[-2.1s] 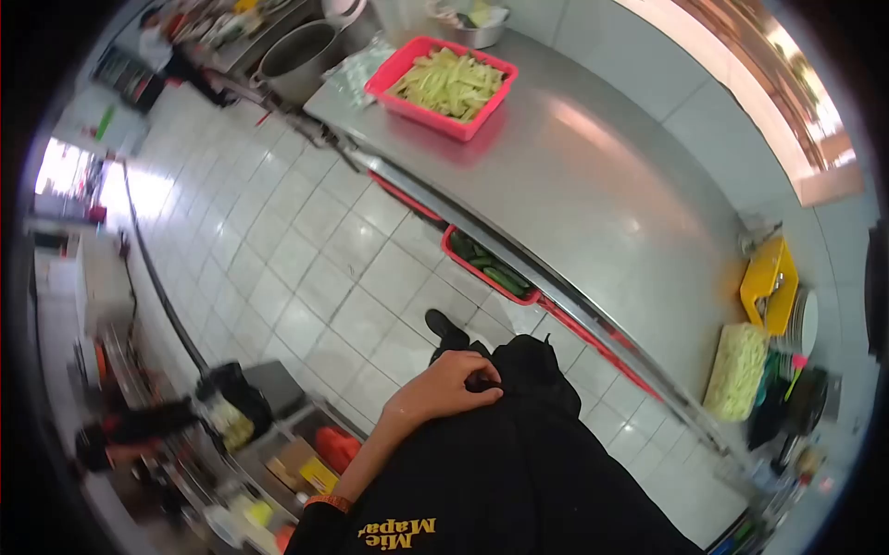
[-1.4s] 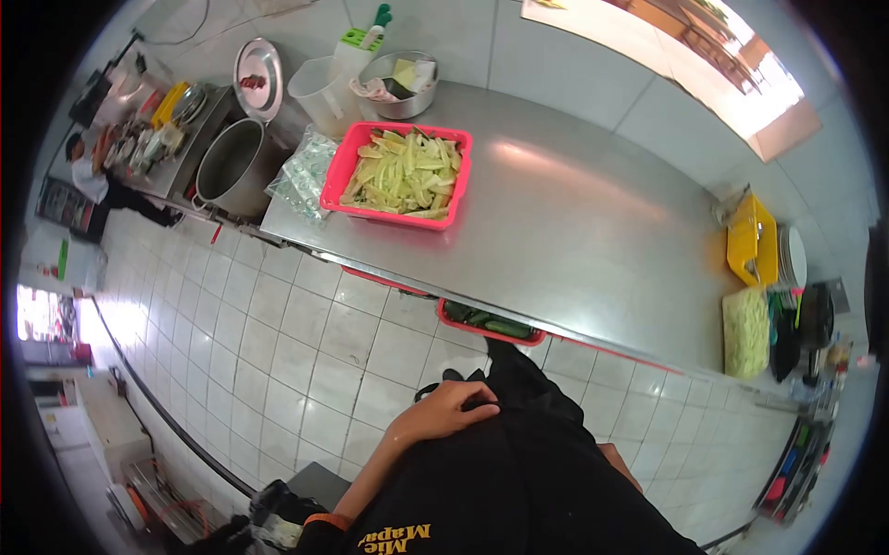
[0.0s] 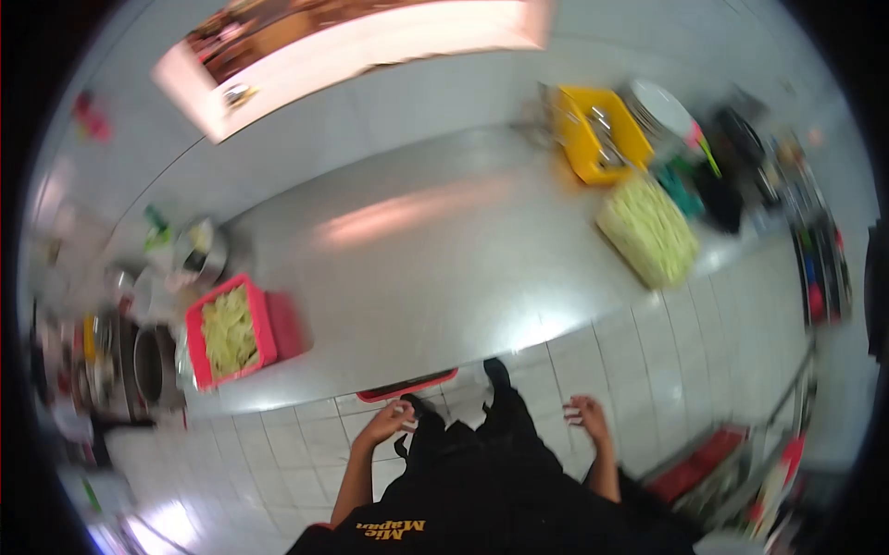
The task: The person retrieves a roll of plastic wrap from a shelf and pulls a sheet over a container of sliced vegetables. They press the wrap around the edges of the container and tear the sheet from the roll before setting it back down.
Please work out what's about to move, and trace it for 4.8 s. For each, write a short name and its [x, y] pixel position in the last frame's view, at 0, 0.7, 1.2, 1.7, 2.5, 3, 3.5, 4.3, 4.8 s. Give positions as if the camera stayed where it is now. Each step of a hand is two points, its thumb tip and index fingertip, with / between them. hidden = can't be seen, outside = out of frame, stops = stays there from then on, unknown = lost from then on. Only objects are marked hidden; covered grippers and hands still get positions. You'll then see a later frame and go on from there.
yellow plastic wrap roll: hidden hidden [266, 362] [291, 341] [375, 504] [413, 351] [395, 306] [409, 297] [429, 298]
left hand: [410, 412]/[411, 406] [458, 505]/[447, 496] [465, 520]/[446, 518] [459, 526]/[440, 523] [347, 545]/[339, 512] [316, 387]/[324, 383] [311, 310]/[306, 306] [388, 447]/[396, 438] [265, 406]/[259, 403]
right hand: [576, 399]/[571, 400] [472, 417]/[465, 406] [313, 379]/[316, 354] [306, 346]/[313, 337] [440, 448]/[435, 447] [546, 282]/[522, 270] [505, 263]/[513, 248] [507, 249]/[509, 247] [512, 250]/[511, 253]

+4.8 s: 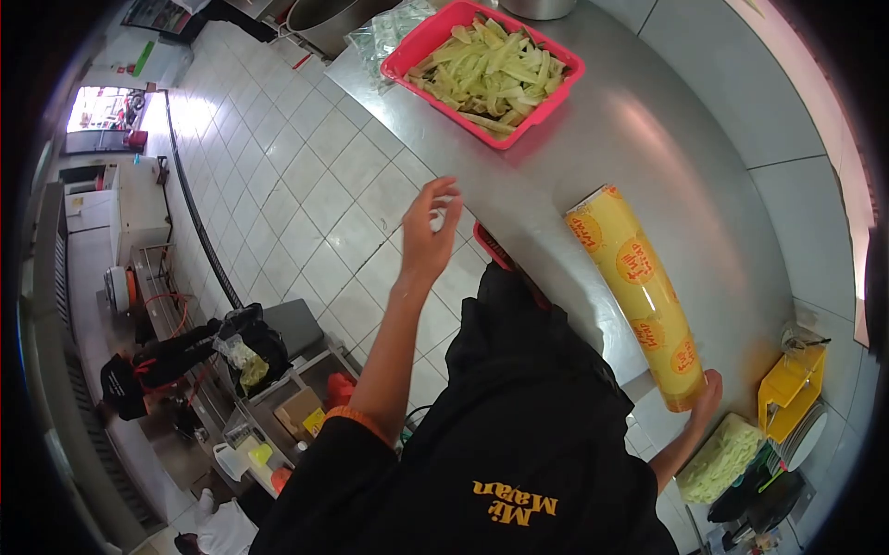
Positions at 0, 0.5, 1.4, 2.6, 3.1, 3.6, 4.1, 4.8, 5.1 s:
yellow plastic wrap roll: [643, 294] [635, 328] [652, 330] [649, 330] [655, 327] [669, 337] stops
left hand: [460, 198]/[454, 182] [595, 229]/[605, 212] [577, 251]/[590, 236] [567, 235]/[574, 229] [562, 215]/[566, 217] [569, 222]/[584, 229] [576, 222]/[577, 219] [576, 229]/[587, 227] [573, 218]/[571, 217]
right hand: [710, 373]/[704, 367] [676, 407]/[680, 401] [679, 411]/[698, 400] [685, 406]/[699, 394] [696, 397]/[705, 386] [706, 388]/[711, 383] [706, 382]/[709, 378] stops

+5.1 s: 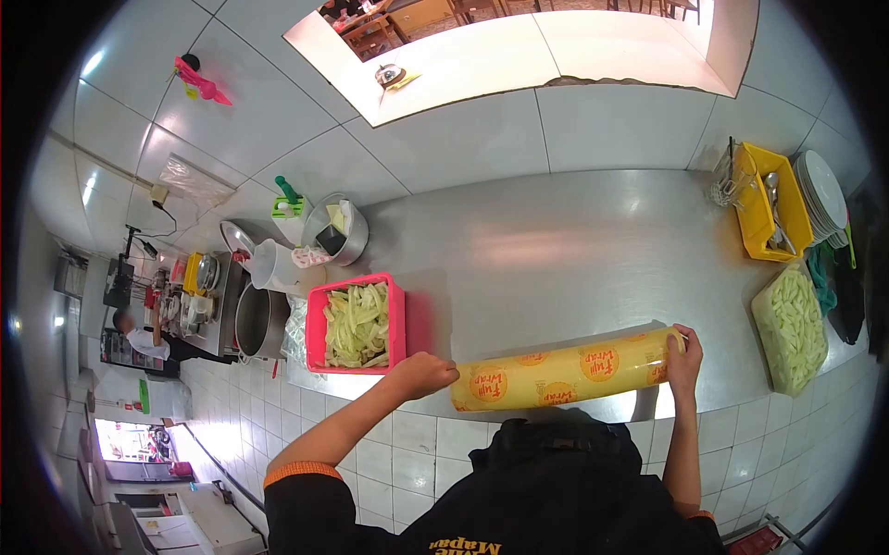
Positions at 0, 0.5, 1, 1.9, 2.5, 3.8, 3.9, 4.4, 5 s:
yellow plastic wrap roll: [569, 375] [571, 374] [570, 373] [568, 370] [605, 310] [620, 342] [619, 344] [616, 351] [612, 356]
left hand: [446, 376]/[445, 376] [452, 376]/[446, 370] [455, 382]/[460, 371] [463, 338]/[460, 337] [639, 200]/[638, 199] [688, 332]/[682, 321] [689, 343]/[681, 332] [664, 353]/[647, 342] [652, 335]/[630, 338]
right hand: [673, 336]/[674, 328] [673, 335]/[675, 327] [673, 333]/[674, 326] [674, 334]/[679, 326] [614, 448]/[616, 440] [724, 325]/[710, 332] [725, 333]/[711, 340] [728, 345]/[713, 350] [729, 346]/[714, 348]

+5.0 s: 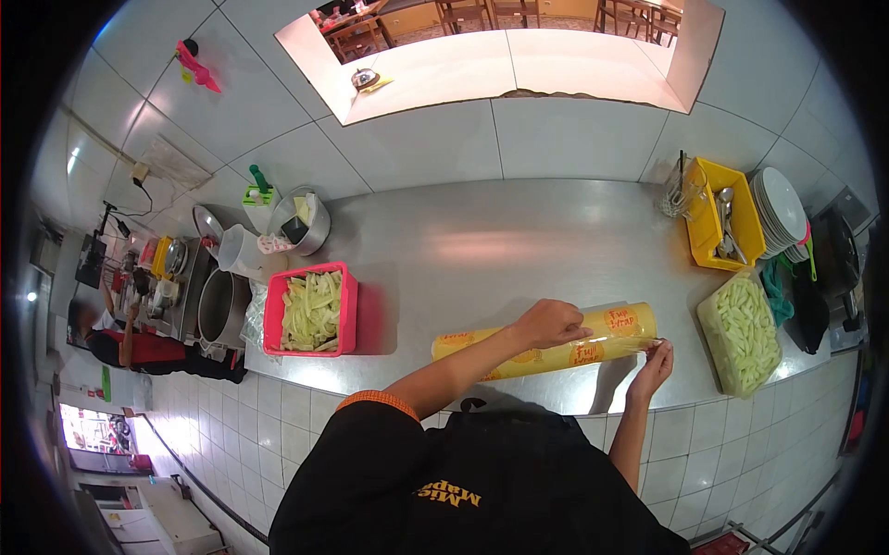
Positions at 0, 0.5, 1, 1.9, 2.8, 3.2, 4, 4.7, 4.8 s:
left hand: [586, 328]/[564, 330] [574, 331]/[557, 333] [556, 358]/[544, 350] [542, 320]/[531, 327] [511, 341]/[514, 335] [509, 326]/[502, 327] [478, 358]/[470, 349] [472, 351]/[455, 359] [459, 371]/[449, 364]

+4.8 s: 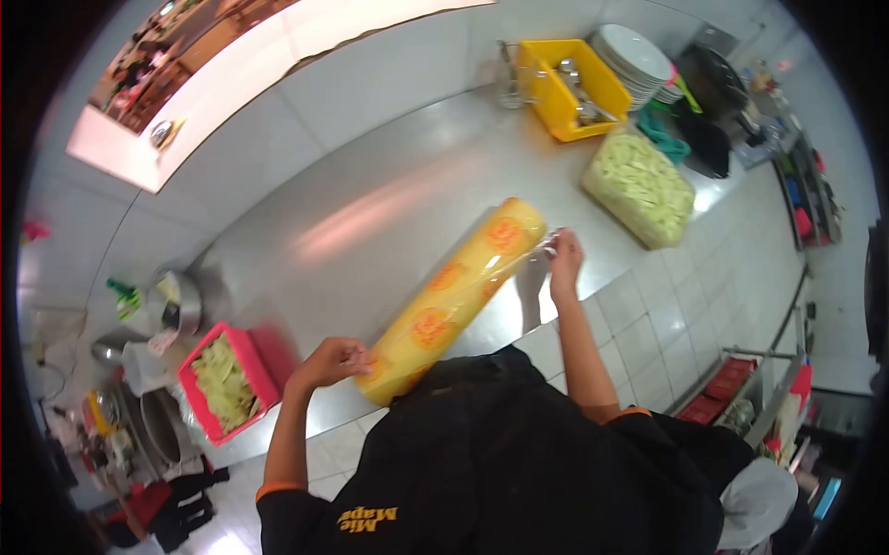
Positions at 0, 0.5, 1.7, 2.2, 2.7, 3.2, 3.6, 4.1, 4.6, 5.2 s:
yellow plastic wrap roll: [451, 300] [431, 282] [420, 276] [422, 287] [458, 350] [455, 344] [443, 329] [363, 165] [355, 142] [354, 145]
clear container of sliced vegetables: [640, 189] [640, 189] [640, 189] [640, 189] [640, 189] [640, 189] [640, 189] [640, 189] [640, 189] [640, 211]
left hand: [370, 367]/[357, 366] [317, 318]/[305, 317] [309, 292]/[301, 313] [385, 410]/[379, 412] [377, 437]/[366, 422] [345, 416]/[375, 402] [359, 392]/[331, 381] [279, 184]/[279, 189] [354, 157]/[344, 130] [353, 158]/[345, 130]
right hand: [565, 230]/[554, 234] [534, 188]/[524, 205] [535, 187]/[529, 205] [523, 323]/[528, 338] [540, 346]/[535, 337] [605, 331]/[594, 330] [545, 279]/[557, 265] [427, 94]/[432, 111] [460, 90]/[508, 74] [666, 250]/[667, 262]

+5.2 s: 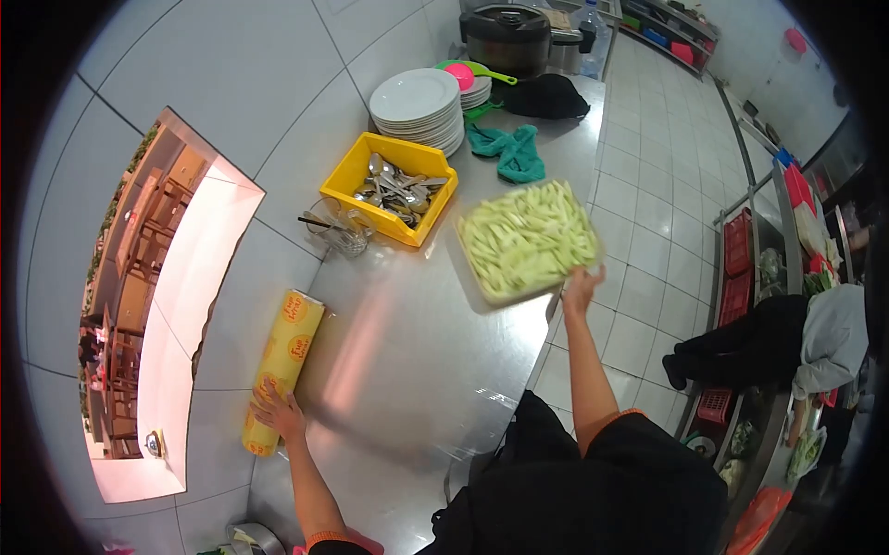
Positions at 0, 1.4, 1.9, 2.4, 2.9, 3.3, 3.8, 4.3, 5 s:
yellow plastic wrap roll: [282, 370] [281, 373] [286, 370] [218, 372] [335, 496] [450, 516] [505, 495] [480, 501] [512, 532]
clear container of sliced vegetables: [528, 241] [381, 457] [386, 462] stops
left hand: [286, 391]/[263, 378] [277, 410]/[262, 386] [263, 434]/[255, 447] [179, 459]/[189, 456] outside outside outside [454, 539]/[461, 540] outside
right hand: [573, 261]/[588, 260] [365, 405]/[373, 400] [304, 321]/[310, 307] [212, 278]/[224, 282] [355, 435]/[347, 403] [489, 448]/[481, 443] [523, 424]/[540, 415] [475, 547]/[456, 545] [456, 533]/[441, 541]

